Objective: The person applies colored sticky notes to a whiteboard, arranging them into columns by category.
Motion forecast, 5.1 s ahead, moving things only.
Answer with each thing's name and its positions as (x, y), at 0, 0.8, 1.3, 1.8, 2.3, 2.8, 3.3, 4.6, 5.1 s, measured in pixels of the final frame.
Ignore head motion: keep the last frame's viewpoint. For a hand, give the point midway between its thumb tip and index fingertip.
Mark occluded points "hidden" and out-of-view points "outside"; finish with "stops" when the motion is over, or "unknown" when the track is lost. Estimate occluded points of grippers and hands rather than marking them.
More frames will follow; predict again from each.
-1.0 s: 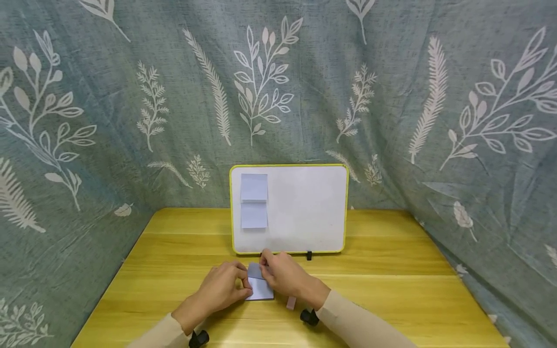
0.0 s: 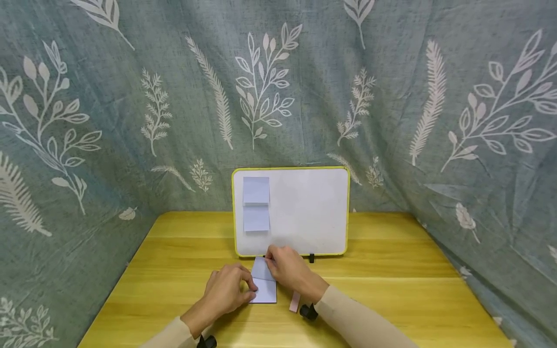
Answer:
light blue square sticky note: (262, 269) (265, 263) (268, 244) (257, 247) (257, 244) (255, 242) (255, 240) (255, 244) (255, 246)
left hand: (263, 290) (261, 290) (263, 290) (260, 275) (250, 253) (242, 227) (246, 224) (251, 226) (251, 228)
right hand: (274, 258) (279, 251) (282, 243) (271, 252) (268, 249) (265, 247) (265, 246) (262, 248) (261, 249)

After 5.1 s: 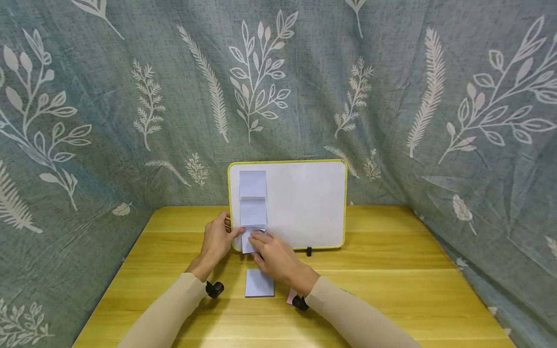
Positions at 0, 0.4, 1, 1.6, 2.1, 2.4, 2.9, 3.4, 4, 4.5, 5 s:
left hand: (248, 223) (248, 224) (248, 224) (248, 224) (246, 223) (242, 222) (265, 254) (293, 283) (298, 290) stops
right hand: (258, 244) (257, 244) (255, 247) (269, 244) (279, 243) (286, 242) (297, 255) (304, 275) (301, 288) stops

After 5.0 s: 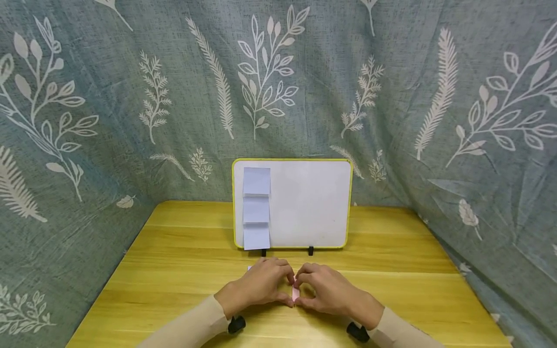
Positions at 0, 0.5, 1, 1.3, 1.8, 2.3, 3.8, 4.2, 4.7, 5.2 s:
pink sticky note strip: hidden (297, 286) (297, 285) (298, 283) (298, 278) (300, 275) (306, 245) (307, 232) (308, 216) (303, 199)
left hand: (300, 290) (299, 288) (299, 298) (299, 297) (302, 295) (302, 296) (303, 297) (302, 297) (304, 297) (297, 258)
right hand: (301, 290) (303, 284) (303, 280) (304, 280) (306, 272) (308, 266) (318, 243) (321, 229) (318, 216) (314, 202)

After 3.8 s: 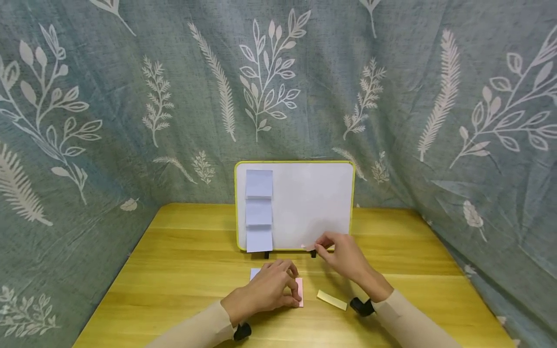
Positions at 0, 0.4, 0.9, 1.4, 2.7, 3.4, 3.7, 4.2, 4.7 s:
pink sticky note strip: (309, 247) (310, 234) (310, 218) (305, 201) (292, 182) stops
left hand: (306, 300) (305, 300) (307, 299) (300, 260) (287, 171) (290, 168) stops
right hand: (320, 246) (324, 232) (321, 218) (316, 204) (302, 189) stops

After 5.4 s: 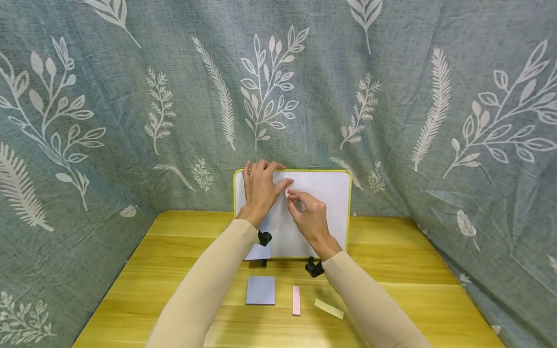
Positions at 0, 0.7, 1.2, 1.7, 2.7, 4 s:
left hand: (294, 174) (295, 172) (292, 171) (289, 176) (295, 236) (298, 295)
right hand: (295, 196) (295, 197) (296, 198) (298, 204) (306, 259) (302, 300)

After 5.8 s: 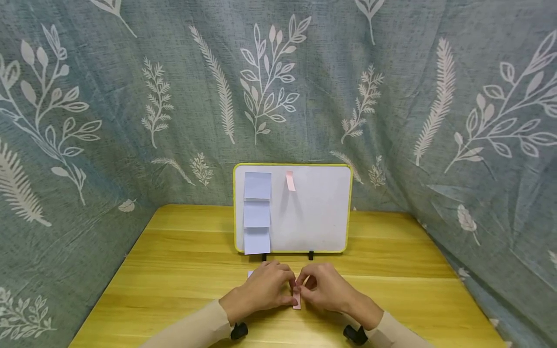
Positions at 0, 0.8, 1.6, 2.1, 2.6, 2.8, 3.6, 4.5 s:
pink sticky note strip: (297, 289) (298, 283) (298, 280) (299, 277) (299, 275) (300, 274) (302, 260) (302, 240)
right hand: (304, 284) (305, 275) (306, 270) (308, 266) (309, 262) (309, 261) (312, 252) (313, 238)

